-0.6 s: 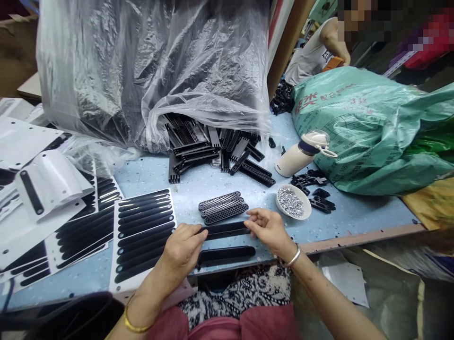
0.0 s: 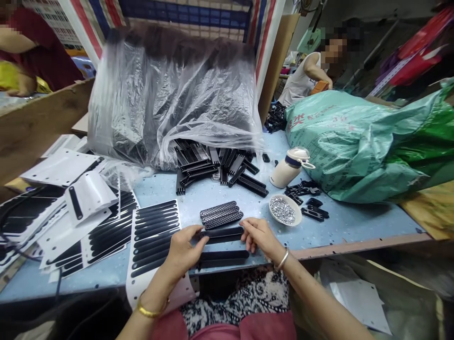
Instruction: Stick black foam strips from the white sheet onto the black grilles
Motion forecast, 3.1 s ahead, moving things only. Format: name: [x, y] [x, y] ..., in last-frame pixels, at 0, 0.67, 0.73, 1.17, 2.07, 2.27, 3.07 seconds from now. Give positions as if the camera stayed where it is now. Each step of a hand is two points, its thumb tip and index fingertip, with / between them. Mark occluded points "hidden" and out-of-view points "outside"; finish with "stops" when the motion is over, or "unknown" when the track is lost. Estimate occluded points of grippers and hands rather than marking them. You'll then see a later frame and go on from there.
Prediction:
white backing sheet with black strips: [156, 246] [156, 246] [156, 246] [156, 246] [156, 246] [156, 246] [162, 256]
black foam strip: [223, 233] [226, 237] [226, 236] [223, 235] [220, 235] [221, 234] [217, 241]
black plastic grille: [223, 238] [227, 240] [227, 239] [223, 239] [220, 240] [220, 239] [216, 245]
left hand: [204, 234]/[204, 229] [219, 231]/[205, 235] [219, 231]/[205, 235] [213, 228]/[205, 235] [202, 226]/[200, 241] [202, 229]/[201, 240] [135, 283]/[130, 303]
right hand: [240, 221]/[241, 229] [236, 233]/[238, 234] [237, 234]/[237, 232] [230, 231]/[238, 242] [233, 231]/[239, 244] [234, 231]/[240, 244] [224, 248]/[227, 252]

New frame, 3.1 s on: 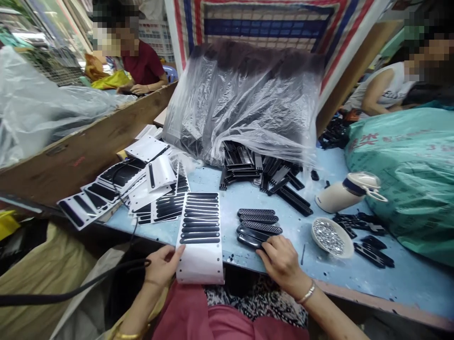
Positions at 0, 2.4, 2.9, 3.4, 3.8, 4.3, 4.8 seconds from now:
white backing sheet with black strips: [201, 234] [213, 228] stops
black foam strip: hidden hidden [254, 240] [261, 233] [263, 223] [255, 225] [254, 226]
left hand: [186, 246]/[179, 260] [235, 243]/[226, 248] [240, 235]/[236, 238] [240, 229]/[244, 231] [241, 226]/[243, 223] stops

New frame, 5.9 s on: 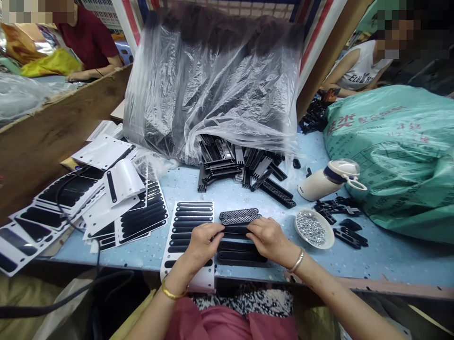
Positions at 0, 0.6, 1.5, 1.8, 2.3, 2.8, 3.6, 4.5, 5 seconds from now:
white backing sheet with black strips: [189, 243] [189, 243] [189, 243] [189, 243] [189, 243] [188, 249] [185, 278] [179, 233] [179, 233]
black plastic grille: [236, 233] [237, 233] [239, 233] [243, 235] [240, 243] stops
black foam strip: [236, 230] [236, 230] [239, 230] [243, 231] [239, 241] stops
black foam strip: hidden hidden hidden hidden hidden hidden [173, 275] [246, 237] [236, 238]
left hand: [221, 232]/[227, 229] [222, 231]/[228, 230] [223, 231]/[228, 231] [223, 231]/[228, 230] [192, 238]/[197, 236] [160, 279]/[155, 282] [164, 281]/[168, 274] [219, 230]/[220, 226] [219, 230]/[216, 238]
right hand: [249, 232]/[247, 233] [248, 234]/[244, 232] [253, 234]/[248, 228] [264, 235]/[263, 229] [269, 232]/[265, 230] [183, 280]/[169, 275] [174, 270]/[170, 276] [257, 238]/[256, 239] [256, 229]/[254, 226]

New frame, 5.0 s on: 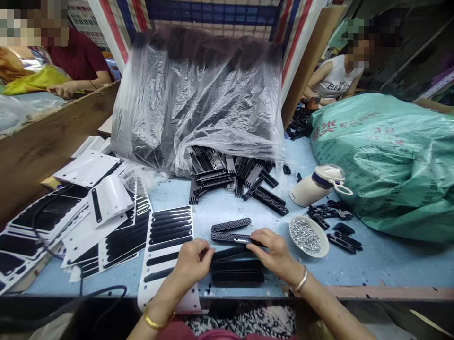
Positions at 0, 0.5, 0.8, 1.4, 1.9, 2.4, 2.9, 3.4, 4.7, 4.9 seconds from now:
black plastic grille: [231, 238] [225, 237] [227, 232] [226, 246] [226, 245] [225, 244] [229, 244] [227, 243] [233, 242] [232, 242]
black foam strip: [230, 253] [230, 247] [221, 255] [224, 243] [224, 242] [224, 240] [228, 240] [227, 238] [233, 238] [232, 238]
left hand: [211, 245]/[209, 254] [217, 242]/[219, 236] [212, 240]/[214, 237] [212, 246]/[218, 242] [214, 247]/[219, 242] [214, 245]/[220, 239] [215, 243]/[222, 242] [215, 241]/[221, 242] [222, 242]/[225, 238] [223, 242]/[227, 239]
right hand: [249, 241]/[247, 238] [233, 232]/[233, 231] [232, 259]/[231, 257] [231, 246]/[230, 243] [228, 243]/[228, 243] [227, 243]/[230, 244] [232, 242]/[231, 239] [237, 242]/[233, 238] [238, 237]/[242, 231] [237, 237]/[243, 238]

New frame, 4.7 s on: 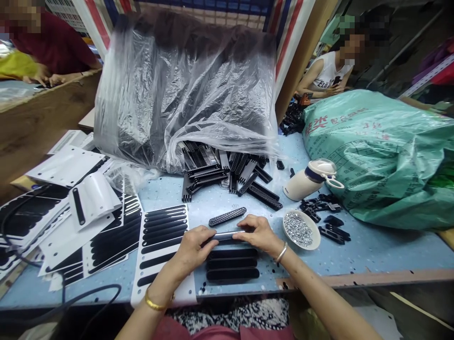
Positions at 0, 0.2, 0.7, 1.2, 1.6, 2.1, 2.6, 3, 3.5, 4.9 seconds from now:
white backing sheet with black strips: [164, 249] [164, 249] [164, 249] [164, 249] [153, 274] [164, 291] [161, 310] [163, 252] [156, 242] [156, 242]
black plastic grille: [228, 216] [228, 216] [228, 216] [228, 216] [228, 216] [228, 216] [228, 216] [228, 216] [228, 216] [228, 229]
black foam strip: hidden hidden hidden hidden hidden hidden [148, 300] [220, 197] [224, 229] [227, 225]
left hand: [216, 240]/[220, 235] [217, 240]/[222, 236] [219, 241]/[223, 237] [216, 244]/[218, 239] [100, 298]/[102, 314] [137, 322]/[141, 318] [135, 318]/[147, 296] [140, 239]/[144, 229] [208, 226]/[204, 227] [209, 230]/[214, 225]
right hand: [232, 234]/[236, 228] [232, 234]/[237, 234] [232, 223]/[238, 235] [222, 230]/[229, 239] [173, 275]/[159, 277] [155, 319]/[141, 320] [147, 292]/[142, 293] [217, 206]/[216, 202] [226, 230]/[227, 229] [237, 227]/[233, 224]

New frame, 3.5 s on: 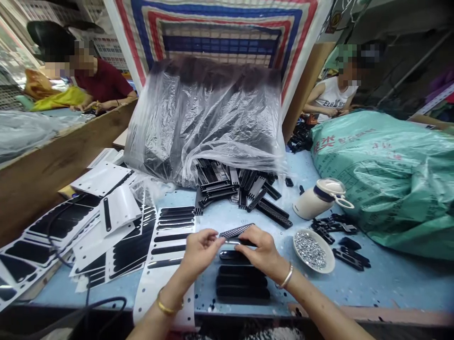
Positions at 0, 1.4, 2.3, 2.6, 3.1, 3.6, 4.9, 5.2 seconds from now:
black plastic grille: [236, 231] [237, 244] stops
right hand: [236, 243]/[237, 242] [246, 242]/[242, 238] stops

